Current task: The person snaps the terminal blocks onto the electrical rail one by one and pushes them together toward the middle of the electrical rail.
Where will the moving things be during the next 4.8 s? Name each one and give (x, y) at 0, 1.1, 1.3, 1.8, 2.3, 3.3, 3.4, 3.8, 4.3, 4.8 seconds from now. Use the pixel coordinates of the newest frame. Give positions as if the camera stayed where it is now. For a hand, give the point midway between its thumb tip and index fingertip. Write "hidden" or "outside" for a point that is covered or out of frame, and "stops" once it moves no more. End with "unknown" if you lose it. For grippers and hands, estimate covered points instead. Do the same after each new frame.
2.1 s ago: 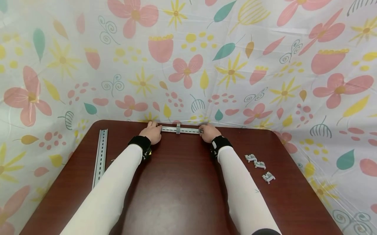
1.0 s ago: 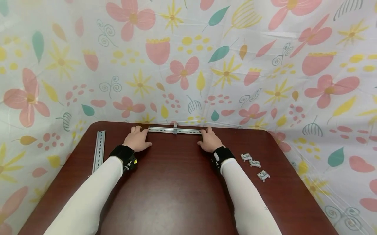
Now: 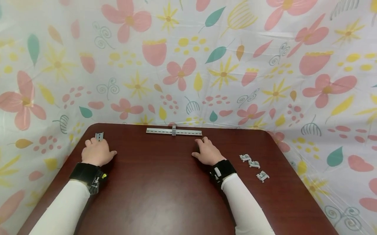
long slotted metal rail: (95, 162) (99, 162) (101, 161) (110, 161) (126, 162) (151, 168) (151, 169) (155, 170) (164, 164) (170, 157)
left hand: (115, 151) (109, 157) (111, 156) (122, 157) (138, 160) (160, 169) (161, 170) (163, 170) (156, 166) (147, 159)
right hand: (200, 147) (200, 149) (200, 149) (199, 149) (198, 150) (185, 159) (184, 161) (182, 166) (194, 161) (203, 158)

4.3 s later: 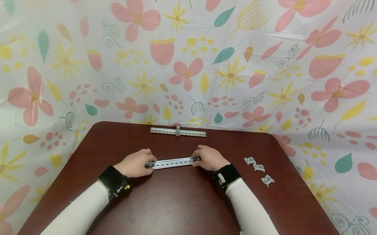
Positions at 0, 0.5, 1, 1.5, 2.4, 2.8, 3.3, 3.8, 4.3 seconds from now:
long slotted metal rail: (168, 164) (174, 158) stops
left hand: (160, 166) (151, 159) (151, 156) stops
right hand: (198, 162) (207, 159) (207, 159) (207, 160) (207, 158) (232, 152) (246, 162) (248, 162) (244, 156)

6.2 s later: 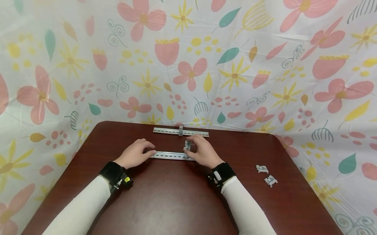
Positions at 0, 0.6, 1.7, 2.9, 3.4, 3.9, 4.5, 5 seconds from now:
gray terminal block: (188, 146) (177, 147) (172, 148) (177, 150) (176, 147) stops
left hand: (161, 151) (178, 150) (175, 152) (178, 153) (178, 150) (180, 153) (176, 152) (176, 150)
right hand: (192, 146) (181, 147) (186, 145) (186, 149) (186, 145) (185, 146) (184, 145) (182, 147)

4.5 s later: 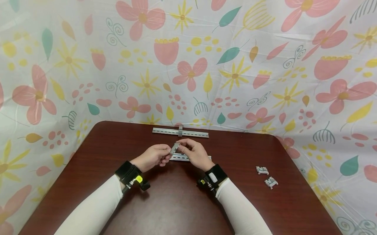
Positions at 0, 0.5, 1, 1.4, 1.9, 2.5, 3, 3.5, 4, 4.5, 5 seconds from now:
gray terminal block: (174, 148) (174, 146) (176, 149) (178, 151) (176, 155) (176, 156) (176, 157) hidden hidden hidden (176, 155)
right hand: (183, 146) (181, 148) (184, 151) (185, 151) (183, 149) (182, 152) (183, 154) (183, 156) (182, 158) (181, 158) (194, 151)

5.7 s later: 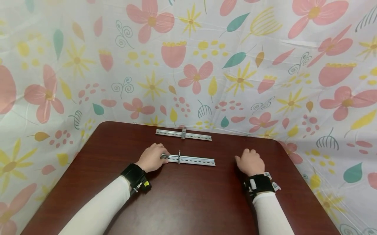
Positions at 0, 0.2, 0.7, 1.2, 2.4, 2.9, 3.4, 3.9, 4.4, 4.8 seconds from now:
gray terminal block: (267, 175) hidden hidden hidden hidden (234, 153) (215, 149) (198, 147) (187, 146) (180, 147)
left hand: (175, 159) (175, 159) (175, 159) (174, 160) (175, 159) (174, 159) (175, 159) (175, 157) (178, 154) (178, 152)
right hand: (248, 157) (259, 160) (268, 169) (267, 170) (248, 160) (235, 154) (216, 149) (200, 147) (188, 147) (181, 147)

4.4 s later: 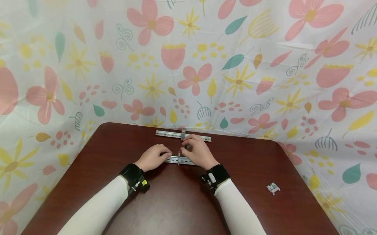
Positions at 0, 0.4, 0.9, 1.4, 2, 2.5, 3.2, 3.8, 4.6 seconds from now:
gray terminal block: (186, 147) (179, 148) (174, 151) (173, 151) (172, 148) (171, 148) (172, 147) (174, 148) (176, 148)
right hand: (187, 147) (181, 148) (177, 148) (176, 148) (177, 148) (179, 149) (182, 146) (181, 147) (183, 149)

